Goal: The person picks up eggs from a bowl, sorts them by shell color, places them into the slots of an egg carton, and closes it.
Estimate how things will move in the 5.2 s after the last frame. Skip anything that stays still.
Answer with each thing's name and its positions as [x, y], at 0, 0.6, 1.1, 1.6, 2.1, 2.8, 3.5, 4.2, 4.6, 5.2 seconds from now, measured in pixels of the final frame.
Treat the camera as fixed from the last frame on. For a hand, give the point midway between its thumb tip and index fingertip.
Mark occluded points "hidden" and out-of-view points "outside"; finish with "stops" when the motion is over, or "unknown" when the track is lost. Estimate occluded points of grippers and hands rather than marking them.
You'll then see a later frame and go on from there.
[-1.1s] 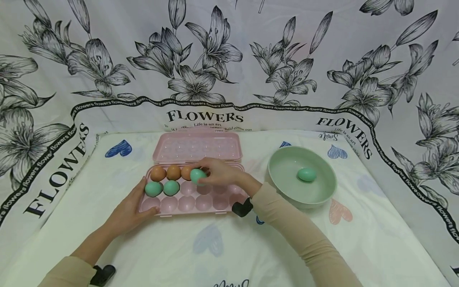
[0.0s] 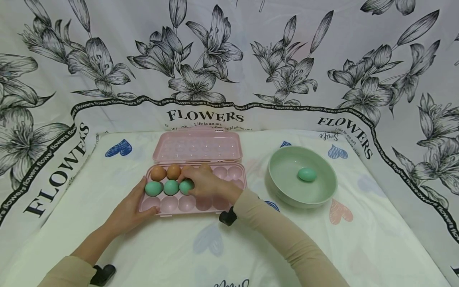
green egg: [307, 174] [307, 174] [307, 174] [307, 174] [307, 174] [307, 174] [307, 173] [305, 173] [304, 172] [294, 165]
right hand: [177, 189] [177, 188] [190, 174] [213, 164] [250, 154] [291, 161] [298, 170] [297, 173] [295, 172] [285, 165]

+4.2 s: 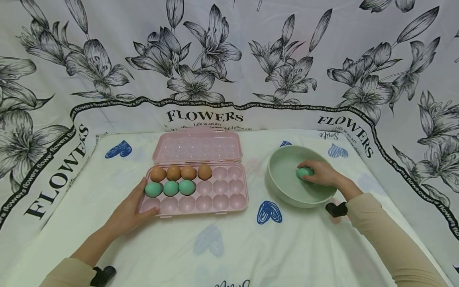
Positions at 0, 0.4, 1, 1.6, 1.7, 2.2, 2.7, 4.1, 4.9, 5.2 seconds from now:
green egg: [305, 172] [304, 172] [294, 165] [274, 160] [270, 159] [248, 164] [228, 171] [204, 187] stops
right hand: [296, 173] [295, 172] [284, 165] [266, 160] [262, 160] [240, 164] [220, 173] [195, 189] [194, 181] [203, 159]

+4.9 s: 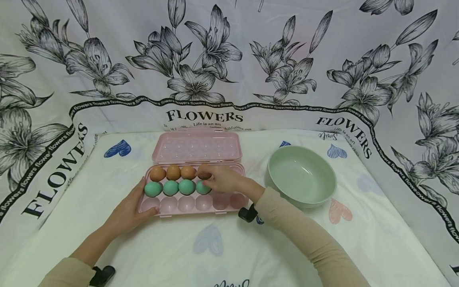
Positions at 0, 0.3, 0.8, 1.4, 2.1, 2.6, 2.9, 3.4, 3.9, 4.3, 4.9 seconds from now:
pink plastic egg carton: hidden hidden [196, 175] [196, 176] [196, 174] [196, 171] [196, 169] [195, 169] [194, 172] [194, 177] [193, 184]
right hand: [194, 180] [203, 159] [223, 140] [233, 145] [235, 150] [237, 146] [237, 144] [238, 146] [237, 147] [237, 151] [238, 163]

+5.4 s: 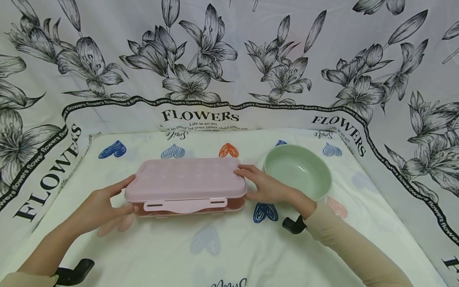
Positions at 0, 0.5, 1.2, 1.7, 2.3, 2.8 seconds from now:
left hand: [129, 191] [135, 197] [144, 204] [149, 208] stops
right hand: [234, 184] [228, 195] [219, 204] [215, 205] stops

